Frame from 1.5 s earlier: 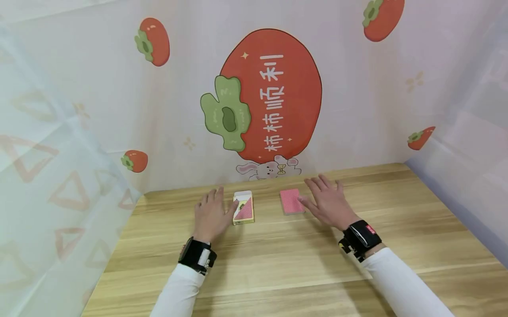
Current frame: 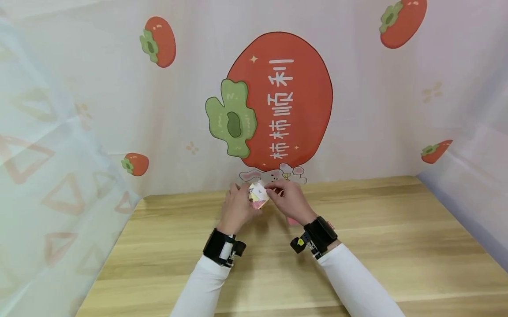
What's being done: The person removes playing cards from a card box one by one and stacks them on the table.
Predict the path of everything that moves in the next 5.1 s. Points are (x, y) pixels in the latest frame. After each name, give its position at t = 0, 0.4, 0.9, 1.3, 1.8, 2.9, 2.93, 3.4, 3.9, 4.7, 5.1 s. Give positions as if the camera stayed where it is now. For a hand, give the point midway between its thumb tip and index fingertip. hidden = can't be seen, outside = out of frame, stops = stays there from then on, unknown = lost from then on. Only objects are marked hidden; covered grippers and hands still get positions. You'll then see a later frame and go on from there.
playing card box: (256, 195) (262, 199) (262, 201) (262, 201) (261, 202) (258, 205) (258, 205) (257, 206) (257, 207) (249, 203) (250, 203)
pink-backed playing card: hidden hidden hidden hidden (270, 198) (274, 207) (274, 208) (273, 207) (274, 207) (291, 200) (292, 205)
left hand: (252, 200) (260, 202) (262, 203) (260, 205) (259, 204) (257, 208) (257, 208) (257, 209) (256, 210) (243, 206) (243, 206)
right hand: (262, 191) (264, 196) (266, 201) (266, 200) (265, 201) (265, 213) (266, 214) (266, 216) (269, 217) (288, 211) (291, 211)

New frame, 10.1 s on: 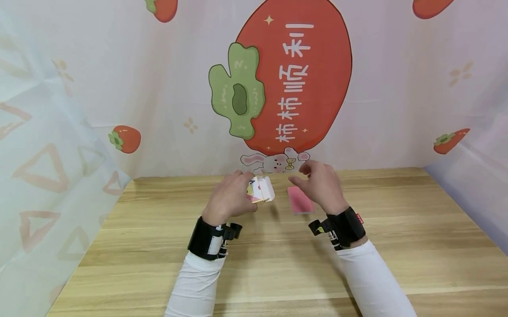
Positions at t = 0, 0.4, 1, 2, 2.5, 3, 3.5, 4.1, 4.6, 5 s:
left hand: (250, 194) (253, 194) (262, 191) (263, 193) (257, 191) (259, 194) (258, 193) (257, 190) (256, 193) (254, 193)
right hand: (291, 177) (265, 187) (269, 196) (270, 195) (276, 187) (264, 200) (265, 199) (269, 200) stops

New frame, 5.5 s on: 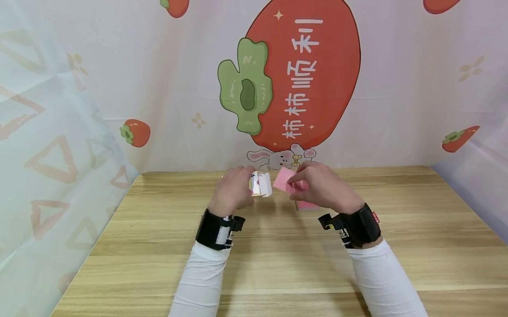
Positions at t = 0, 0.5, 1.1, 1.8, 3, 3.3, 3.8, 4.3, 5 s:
pink-backed playing card: (289, 182) (302, 181) (303, 190) (302, 192) (301, 194) (301, 194) (301, 194) (301, 194) (306, 200)
right hand: (286, 193) (297, 189) (298, 194) (298, 197) (298, 199) (298, 199) (298, 198) (299, 195) (289, 177)

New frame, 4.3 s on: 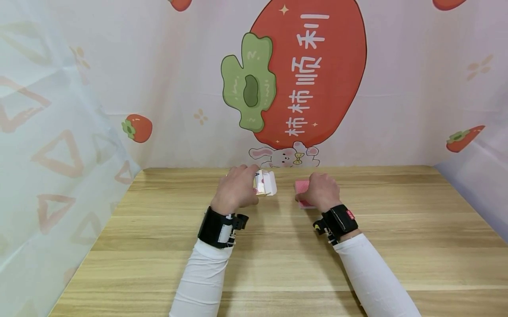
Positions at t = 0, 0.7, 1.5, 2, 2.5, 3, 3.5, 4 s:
pink-backed playing card: hidden hidden (279, 180) (282, 182) (286, 188) (285, 189) (297, 181) (307, 179)
left hand: (252, 186) (255, 187) (266, 185) (259, 185) (263, 189) (262, 190) (256, 190) (256, 190)
right hand: (301, 194) (292, 175) (274, 187) (287, 186) (273, 196) (274, 199) (293, 192) (300, 185)

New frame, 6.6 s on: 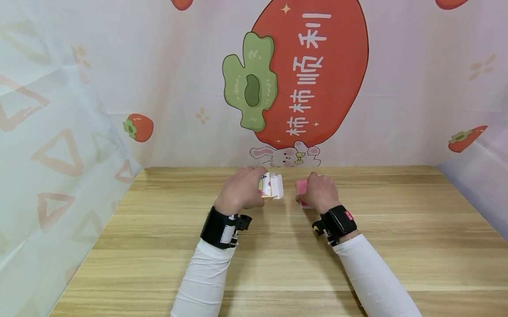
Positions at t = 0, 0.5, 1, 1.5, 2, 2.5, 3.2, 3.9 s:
right hand: (301, 193) (302, 182) (278, 184) (273, 187) (276, 186) (288, 176) (277, 197) (281, 196)

